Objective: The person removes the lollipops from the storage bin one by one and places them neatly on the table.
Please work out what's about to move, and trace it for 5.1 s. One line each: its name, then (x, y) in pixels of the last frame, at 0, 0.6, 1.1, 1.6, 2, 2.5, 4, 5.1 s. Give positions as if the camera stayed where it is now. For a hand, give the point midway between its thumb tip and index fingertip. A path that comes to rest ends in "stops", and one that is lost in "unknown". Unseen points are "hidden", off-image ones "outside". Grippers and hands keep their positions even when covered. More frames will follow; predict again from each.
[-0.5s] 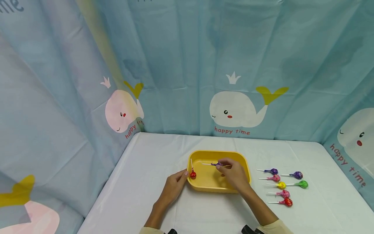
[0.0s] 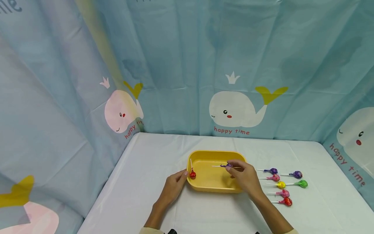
purple lollipop: (226, 166) (236, 171) (250, 174) (266, 179) (279, 182) (293, 186) (306, 195) (307, 199)
right hand: (224, 166) (235, 169) (249, 173) (266, 177) (279, 180) (296, 185) (310, 197) (299, 181)

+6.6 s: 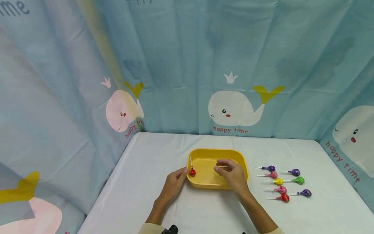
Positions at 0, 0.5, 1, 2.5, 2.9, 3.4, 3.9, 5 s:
red lollipop: (192, 170) (192, 170) (192, 170) (192, 171) (192, 170) (199, 169) (209, 168) (238, 170)
right hand: (212, 165) (203, 164) (197, 166) (188, 175) (189, 175) (195, 173) (205, 171) (237, 168)

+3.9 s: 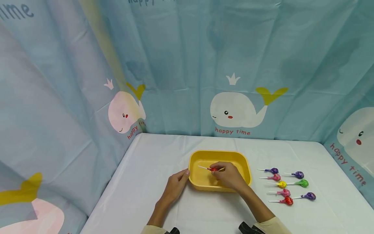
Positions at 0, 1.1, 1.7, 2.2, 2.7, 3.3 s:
red lollipop: (212, 170) (241, 172) (260, 178) (278, 185) (293, 193) hidden
right hand: (207, 172) (239, 170) (260, 176) (278, 183) (294, 193) unknown

